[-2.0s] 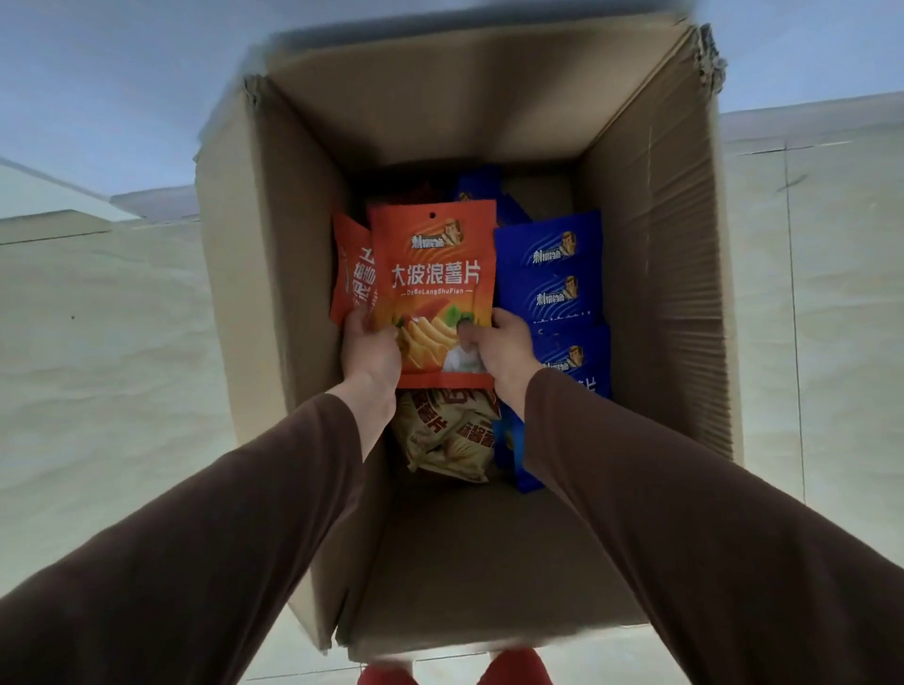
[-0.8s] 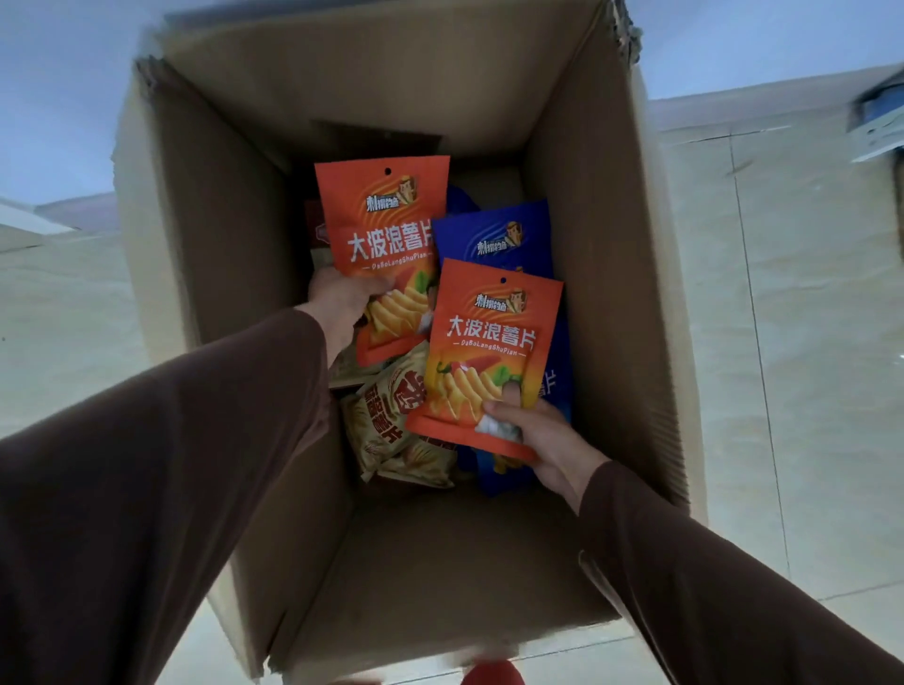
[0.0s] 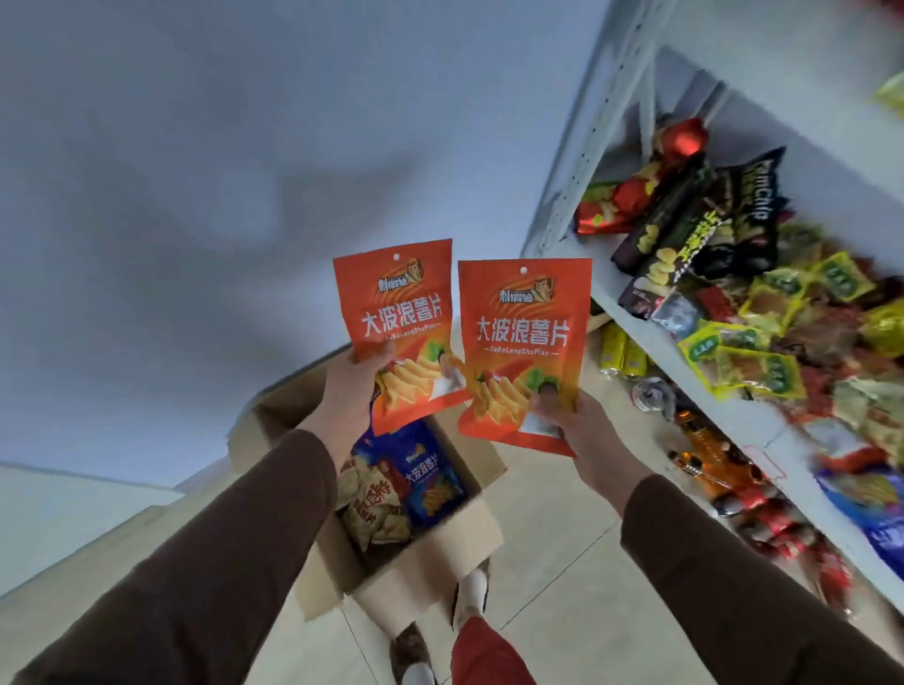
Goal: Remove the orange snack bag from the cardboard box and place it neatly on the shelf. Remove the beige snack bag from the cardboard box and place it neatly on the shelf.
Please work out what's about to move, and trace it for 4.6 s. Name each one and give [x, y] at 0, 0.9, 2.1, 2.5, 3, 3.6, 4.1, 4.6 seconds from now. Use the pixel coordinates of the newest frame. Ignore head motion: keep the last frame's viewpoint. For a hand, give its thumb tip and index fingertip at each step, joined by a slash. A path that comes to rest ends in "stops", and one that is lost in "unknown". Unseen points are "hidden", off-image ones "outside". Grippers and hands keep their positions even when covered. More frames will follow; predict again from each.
orange wavy chips bag: [523, 353] outside outside outside outside outside stops
orange wavy chips bag: [403, 332] outside outside outside outside stops
left hand: [400, 344]/[393, 347] outside outside outside outside outside [800, 292]/[786, 257] [441, 500]/[420, 463]
right hand: [525, 389]/[528, 383] outside outside outside outside outside [899, 318]/[891, 284] [561, 475]/[556, 436]

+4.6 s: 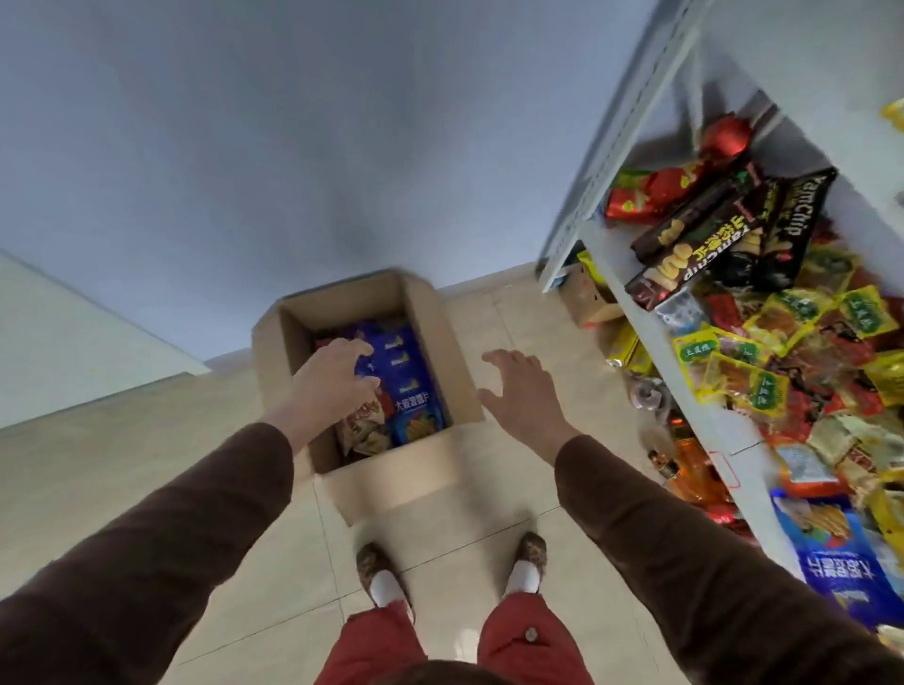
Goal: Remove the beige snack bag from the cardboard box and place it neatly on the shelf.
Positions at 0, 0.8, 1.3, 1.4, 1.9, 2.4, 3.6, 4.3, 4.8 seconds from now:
beige Majiang snack bag: hidden [324, 355] [332, 369] [333, 370] [327, 354] [356, 252] outside outside outside
beige Majiang snack bag: [362, 421] [362, 421] [365, 417] [365, 415] [369, 395] [431, 307] outside outside outside
left hand: [376, 381]/[370, 353] [336, 398]/[330, 387] [336, 381]/[324, 382] [343, 384]/[328, 382] [335, 374]/[330, 374] [370, 281]/[369, 271] outside outside outside
right hand: [480, 389]/[488, 361] [375, 414]/[385, 412] [352, 413]/[370, 432] [354, 409]/[366, 424] [367, 393]/[369, 399] [429, 293]/[428, 308] outside outside outside

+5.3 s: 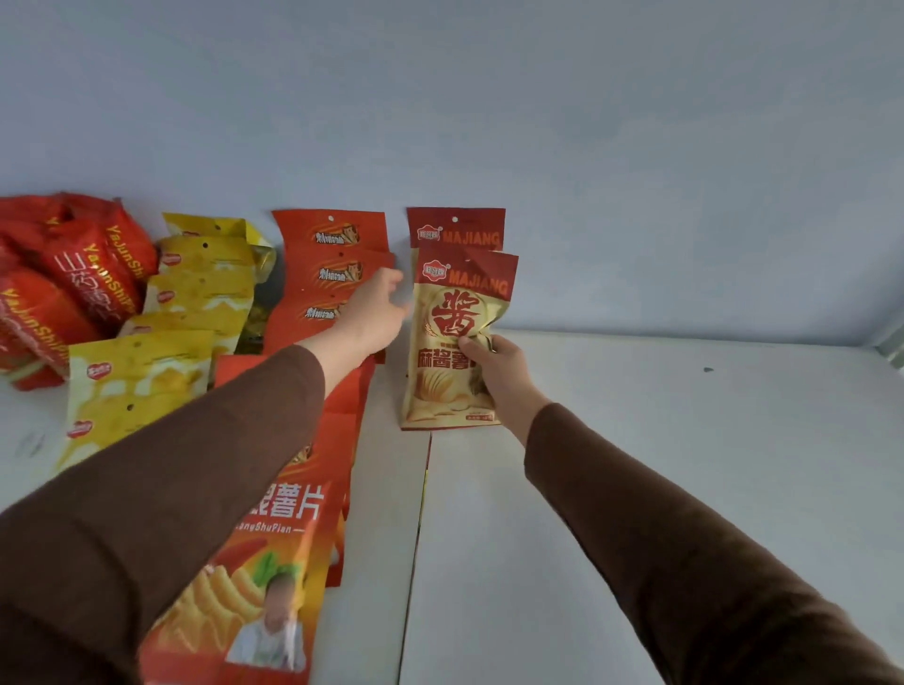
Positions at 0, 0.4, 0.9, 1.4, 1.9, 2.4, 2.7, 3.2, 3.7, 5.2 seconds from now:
beige Majiang snack bag: [456, 339] [451, 327] [454, 328] [459, 284] stops
left hand: [399, 307]/[397, 275] [408, 338]/[404, 308] [410, 357]/[404, 325] [358, 416]/[350, 370] outside outside unknown
right hand: [459, 341]/[461, 347] [452, 327]/[458, 335] [470, 328]/[496, 340] [446, 430]/[455, 390] outside outside outside outside outside unknown

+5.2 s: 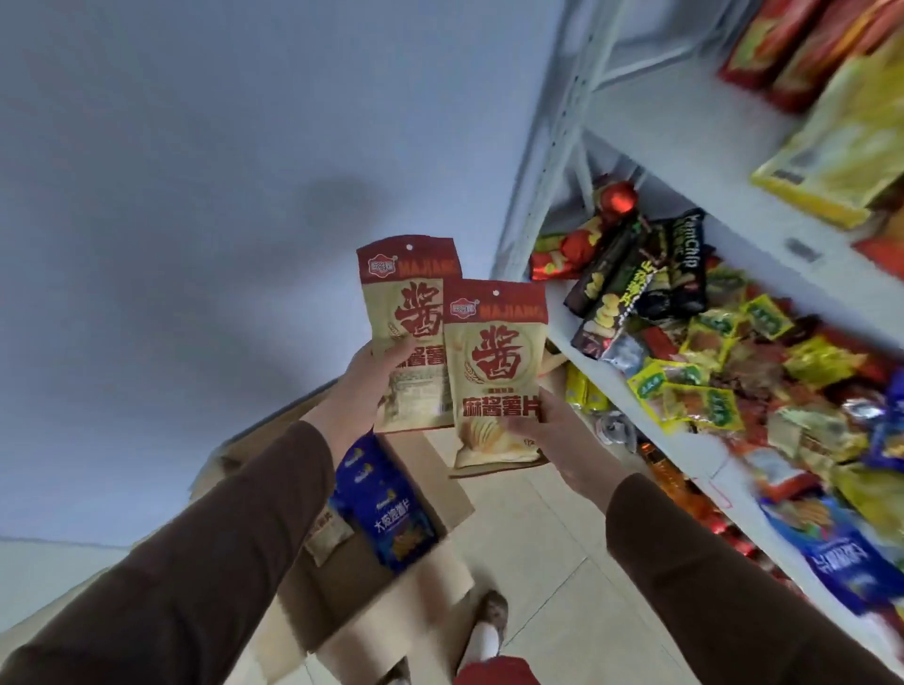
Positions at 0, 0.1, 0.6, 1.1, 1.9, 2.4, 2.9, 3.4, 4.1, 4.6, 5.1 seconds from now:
beige Majiang snack bag: [411, 333] [490, 305] outside outside outside outside outside outside outside hidden hidden
beige Majiang snack bag: [496, 374] [590, 361] outside outside outside outside outside outside outside hidden hidden
left hand: [421, 341]/[421, 347] [494, 312]/[493, 320] outside outside outside outside outside outside [875, 349]/[865, 306] [489, 524]/[468, 475] [293, 554]/[277, 528]
right hand: [499, 427]/[495, 400] [582, 415]/[582, 390] outside outside outside outside outside outside outside [586, 506]/[577, 462] [379, 524]/[384, 495]

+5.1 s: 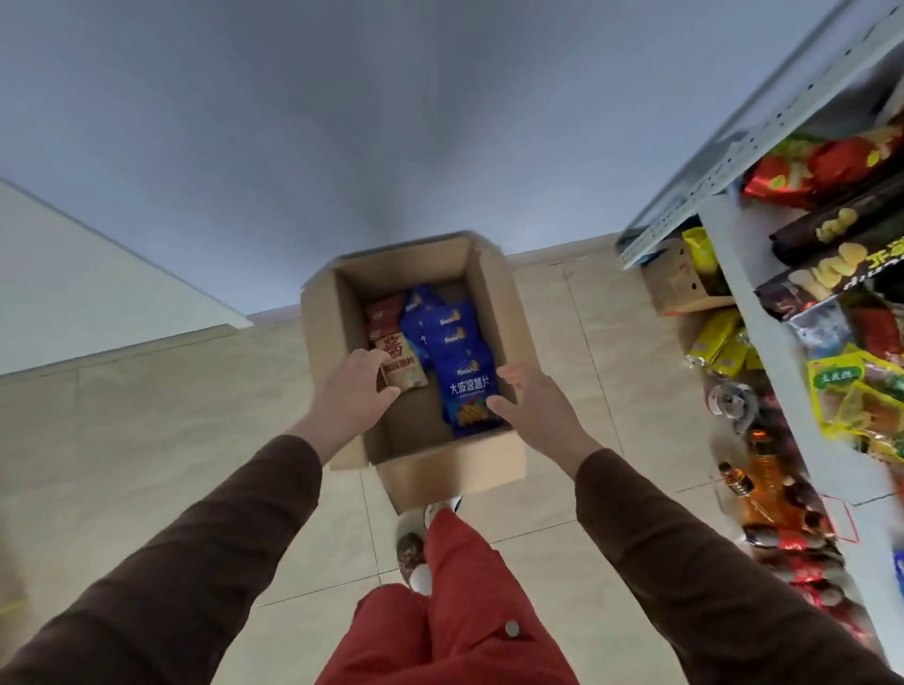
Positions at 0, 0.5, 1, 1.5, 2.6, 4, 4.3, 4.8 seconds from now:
beige Majiang snack bag: [384, 309] [384, 309] [384, 309] [390, 317] [398, 274] outside outside outside
beige Majiang snack bag: [398, 357] [398, 357] [398, 355] [409, 377] [483, 329] hidden hidden outside
left hand: [396, 388]/[386, 357] [395, 334]/[382, 323] [394, 322]/[383, 315] [392, 324]/[380, 323] [399, 290]/[397, 284] outside outside outside
right hand: [488, 398]/[499, 371] [421, 365]/[433, 360] [406, 371]/[421, 366] [417, 397]/[418, 396] [479, 363]/[480, 354] outside outside outside

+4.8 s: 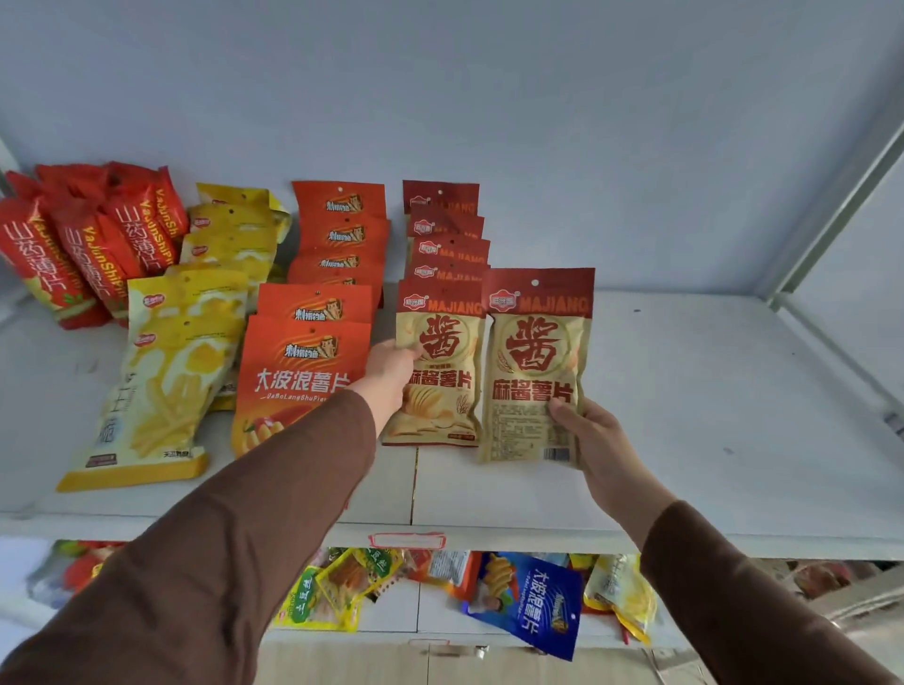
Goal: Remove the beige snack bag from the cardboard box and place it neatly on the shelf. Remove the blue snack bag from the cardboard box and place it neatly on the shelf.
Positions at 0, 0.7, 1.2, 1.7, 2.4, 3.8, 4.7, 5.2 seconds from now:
beige Majiang snack bag: [436, 362] [445, 304] [445, 304] [445, 304] hidden hidden hidden hidden
beige Majiang snack bag: [535, 367] [439, 408] [435, 401] [436, 402] [436, 402] hidden hidden hidden
left hand: [423, 350]/[425, 347] [375, 376]/[380, 353] [379, 405]/[382, 391] [331, 478]/[329, 449] outside outside outside outside
right hand: [550, 403]/[539, 403] [454, 437]/[447, 434] [449, 432]/[451, 427] [443, 462]/[449, 422] outside outside outside outside

